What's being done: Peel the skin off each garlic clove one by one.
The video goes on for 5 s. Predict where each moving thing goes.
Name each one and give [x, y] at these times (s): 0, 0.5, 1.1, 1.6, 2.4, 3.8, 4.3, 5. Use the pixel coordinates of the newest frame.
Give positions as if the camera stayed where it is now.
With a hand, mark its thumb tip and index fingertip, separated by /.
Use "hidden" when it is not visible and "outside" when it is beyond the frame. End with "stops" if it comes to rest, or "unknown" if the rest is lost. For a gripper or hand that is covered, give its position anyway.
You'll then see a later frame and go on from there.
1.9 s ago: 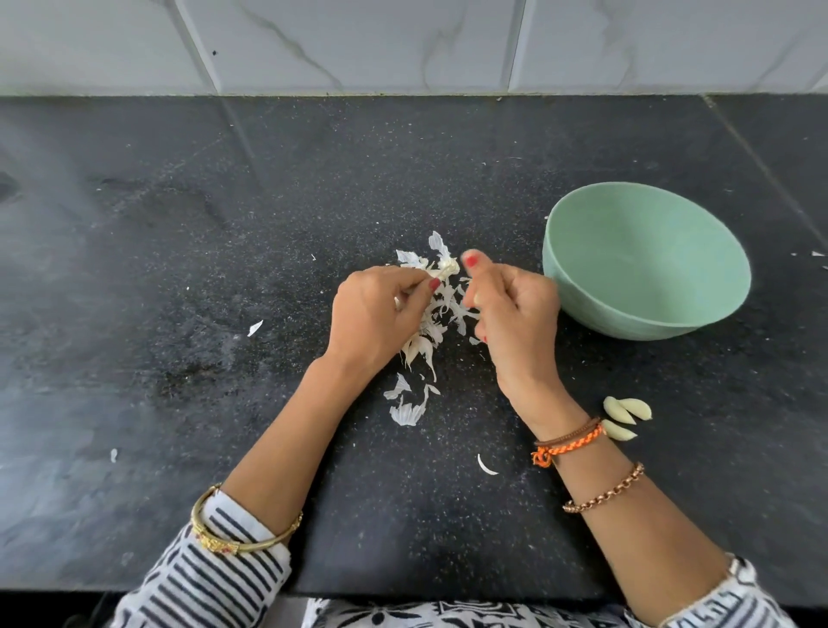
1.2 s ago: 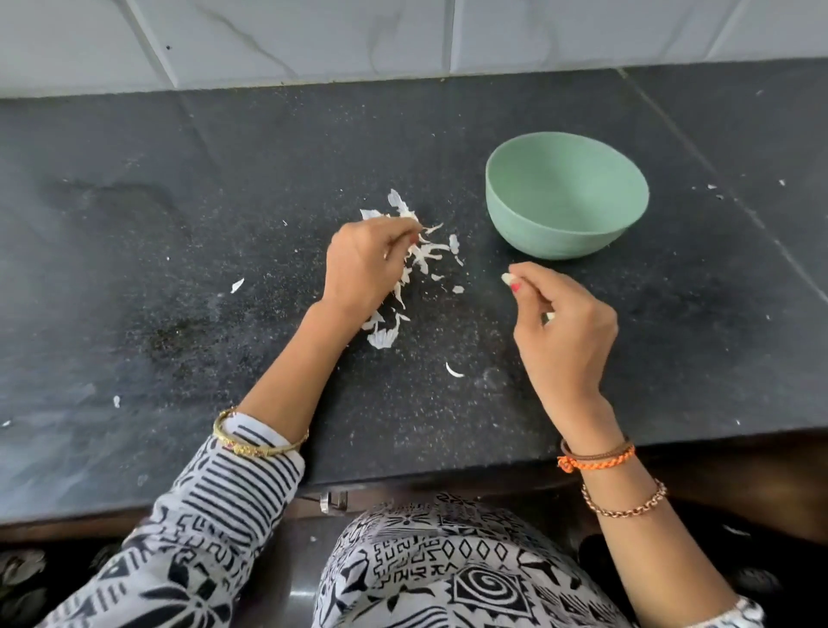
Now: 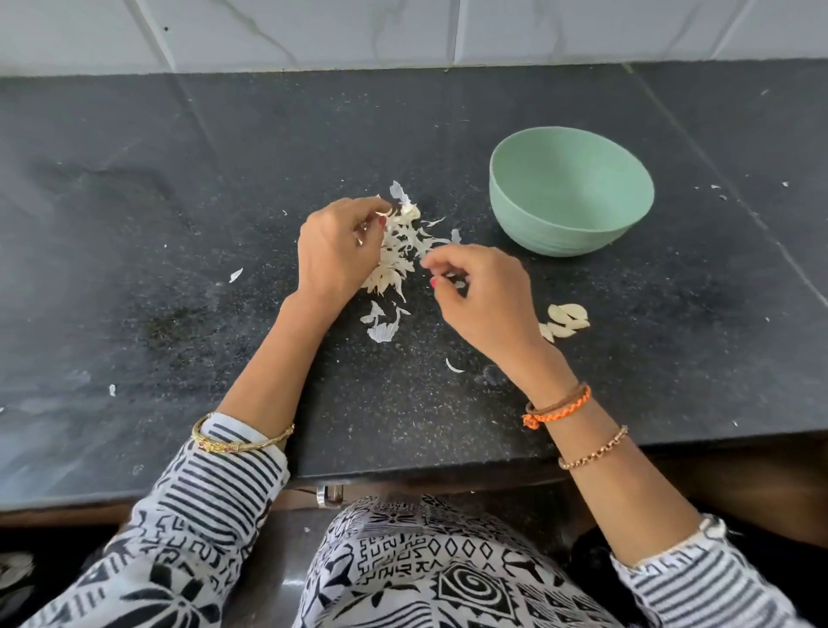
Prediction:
garlic clove with papery skin: hidden [375, 276] [398, 218] [407, 204] [401, 217] [394, 220] [381, 204] [398, 229]
left hand: [374, 214]/[386, 203] [357, 211]/[369, 204] [371, 206]/[380, 204] [405, 198]/[413, 192] [397, 220]/[406, 204] [390, 223]/[394, 227] [381, 204]/[361, 242] [396, 225]/[394, 239]
right hand: [438, 274]/[421, 260] [380, 263]/[381, 258] [401, 221]/[396, 204] [412, 206]/[410, 183] [404, 216]/[405, 205] [404, 210]/[391, 200] [413, 205]/[402, 193] [409, 213]/[404, 224]

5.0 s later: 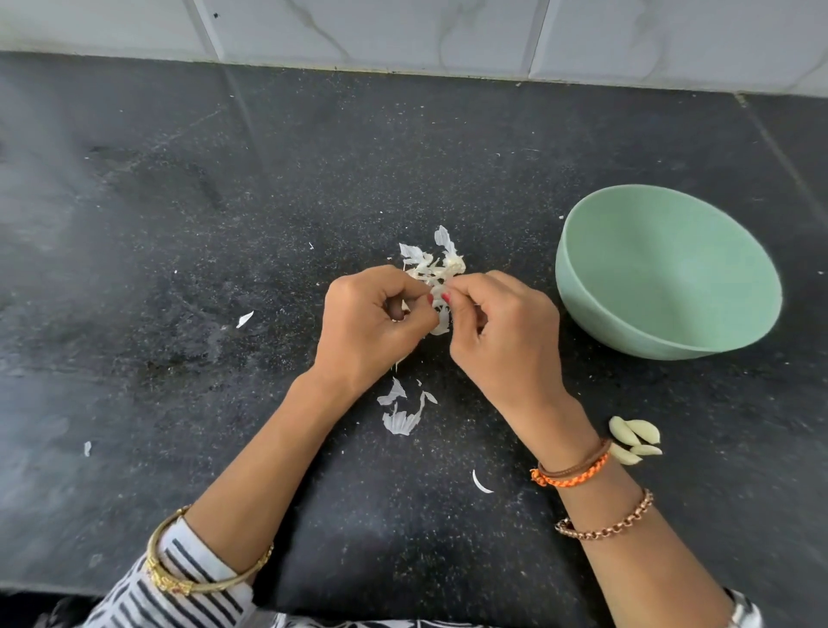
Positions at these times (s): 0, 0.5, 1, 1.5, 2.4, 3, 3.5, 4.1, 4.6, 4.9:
garlic clove with papery skin: [436, 297] [436, 296] [449, 280] [445, 296] [448, 284] [451, 284] [449, 288] [485, 265] [454, 279] [447, 275]
left hand: [434, 292]/[429, 306] [429, 294]/[421, 307] [441, 272]/[442, 286] [436, 288]/[443, 293] [446, 280]/[450, 288] [454, 291]/[454, 290] [435, 293]/[441, 304] [417, 290]/[421, 303] [451, 302]/[452, 296] [437, 272]/[447, 263]
right hand: [452, 281]/[445, 289] [449, 285]/[427, 287] [462, 276]/[442, 276] [461, 278]/[452, 289] [464, 268]/[451, 268] [471, 266]/[456, 269] [467, 272]/[459, 282] [498, 249]/[474, 278] [462, 277]/[451, 268] [459, 277]/[450, 269]

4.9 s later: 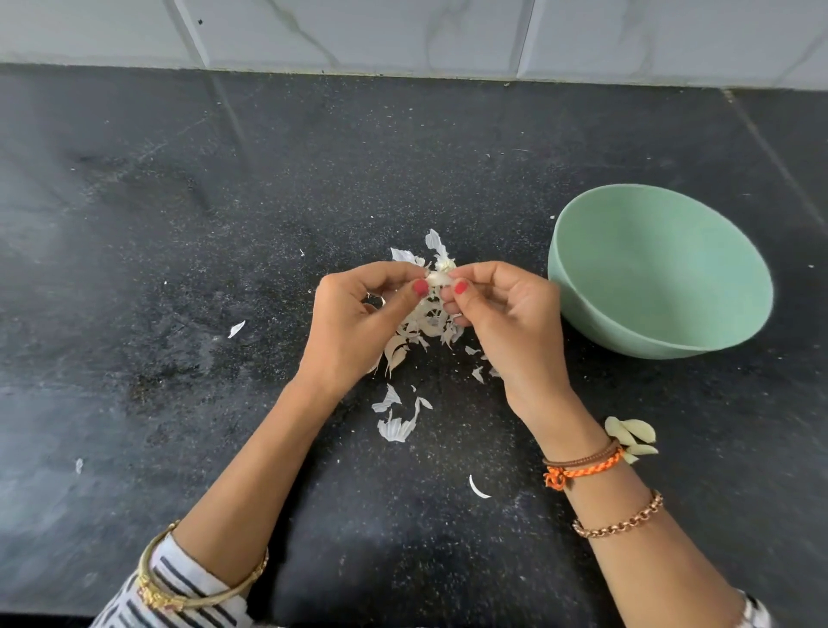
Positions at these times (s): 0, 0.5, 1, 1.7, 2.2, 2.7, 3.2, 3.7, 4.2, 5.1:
garlic clove with papery skin: [439, 280] [437, 295] [424, 302] [445, 284] [443, 280] [445, 292] [443, 296] [450, 291] [437, 282] [442, 287]
left hand: [428, 277]/[438, 268] [423, 295]/[431, 298] [405, 287]/[409, 300] [443, 296]/[444, 270] [436, 282]/[445, 255] [430, 297]/[445, 281] [426, 295]/[434, 297] [390, 269]/[385, 310] [433, 282]/[435, 287] [439, 289]/[450, 303]
right hand: [450, 281]/[441, 274] [456, 278]/[437, 284] [439, 282]/[426, 291] [460, 265]/[453, 276] [446, 277]/[442, 271] [449, 284]/[437, 284] [451, 284]/[437, 291] [447, 287]/[436, 296] [441, 281]/[435, 270] [475, 275]/[454, 281]

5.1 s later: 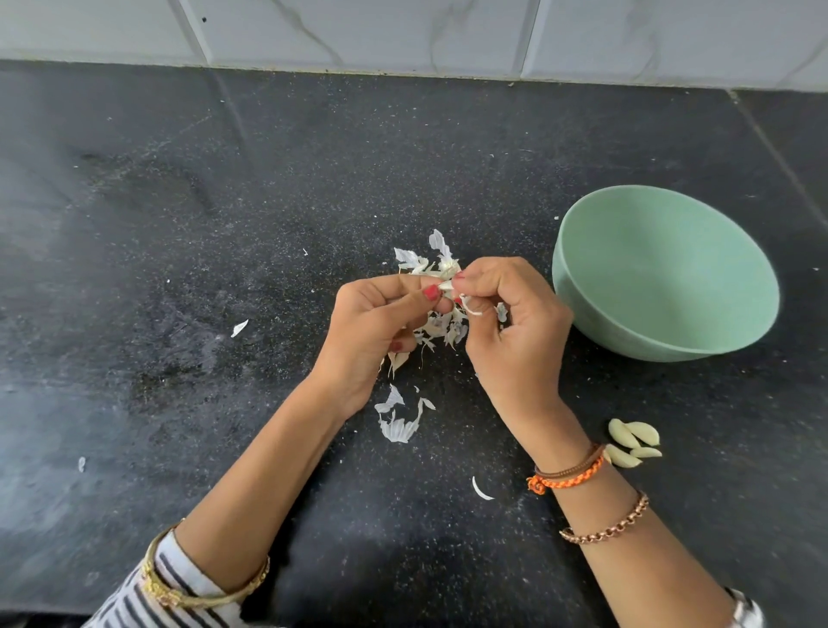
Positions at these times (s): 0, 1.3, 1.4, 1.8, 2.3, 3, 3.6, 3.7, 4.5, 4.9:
garlic clove with papery skin: [446, 287] [445, 288] [445, 291] [417, 272] [420, 275] [438, 295] [417, 266] [426, 274] [434, 280] [434, 280]
left hand: [444, 290]/[454, 304] [446, 283]/[448, 274] [448, 288]/[449, 284] [415, 269]/[421, 260] [419, 271]/[421, 255] [437, 288]/[436, 318] [418, 261]/[415, 267] [418, 267]/[421, 264] [430, 273]/[439, 251] [427, 278]/[419, 248]
right hand: [479, 276]/[458, 282] [443, 277]/[452, 294] [442, 279]/[448, 297] [468, 270]/[450, 265] [430, 289]/[433, 268] [470, 283]/[462, 311] [464, 278]/[446, 271] [475, 282]/[442, 263] [439, 280]/[433, 265] [438, 279]/[433, 275]

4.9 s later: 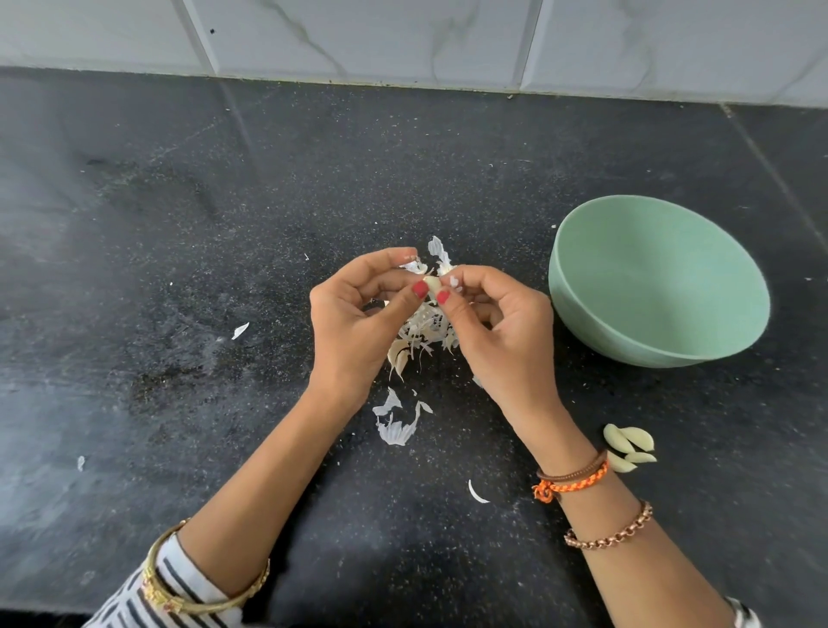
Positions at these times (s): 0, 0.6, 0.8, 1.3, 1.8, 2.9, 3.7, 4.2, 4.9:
garlic clove with papery skin: [432, 285] [442, 280] [435, 287] [415, 272] [434, 286] [433, 284] [427, 295] [435, 289] [438, 294]
left hand: [426, 283]/[418, 253] [400, 268]/[403, 263] [431, 273]/[433, 275] [412, 270]/[414, 271] [422, 291]/[430, 272] [409, 292]/[407, 281] [425, 277]/[427, 300] [427, 273]/[427, 295] [437, 279]/[432, 294]
right hand: [436, 284]/[432, 280] [444, 282]/[438, 280] [434, 288]/[433, 279] [417, 305]/[429, 274] [443, 290]/[435, 275] [431, 291]/[427, 276] [436, 293]/[426, 305] [441, 284]/[434, 290] [437, 290]/[460, 321]

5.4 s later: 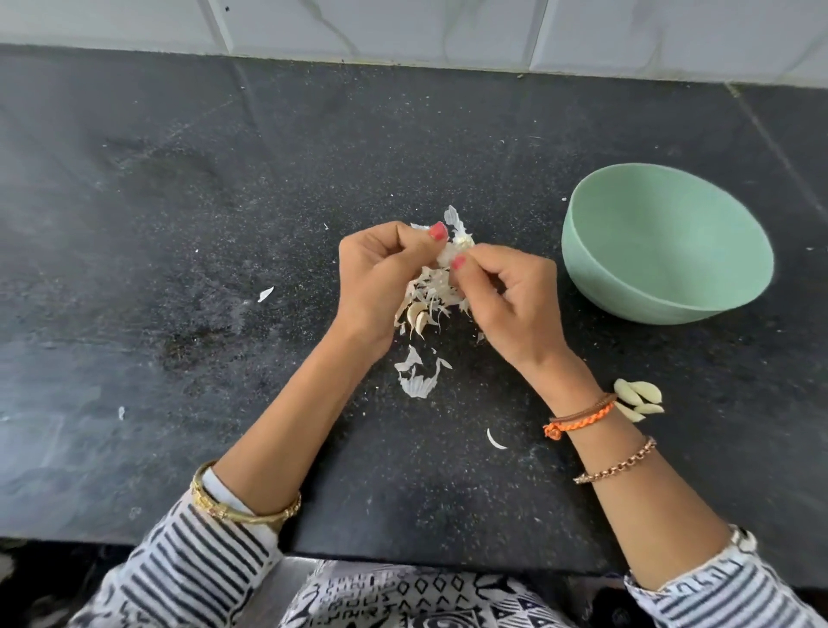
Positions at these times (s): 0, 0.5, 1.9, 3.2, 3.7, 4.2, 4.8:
garlic clove with papery skin: [448, 253] [449, 250] [456, 249] [448, 247] [447, 249] [454, 243] [464, 246]
left hand: [441, 235]/[438, 259] [443, 231]/[448, 254] [447, 228]/[445, 239] [435, 227]/[439, 232] [437, 229]/[447, 231] [448, 244]/[455, 233] [463, 248]/[456, 255]
right hand: [455, 250]/[458, 293] [445, 249]/[446, 243] [455, 248]/[463, 260] [474, 250]/[448, 233] [449, 249]/[448, 237] [462, 248]/[461, 237] [468, 249]/[467, 232]

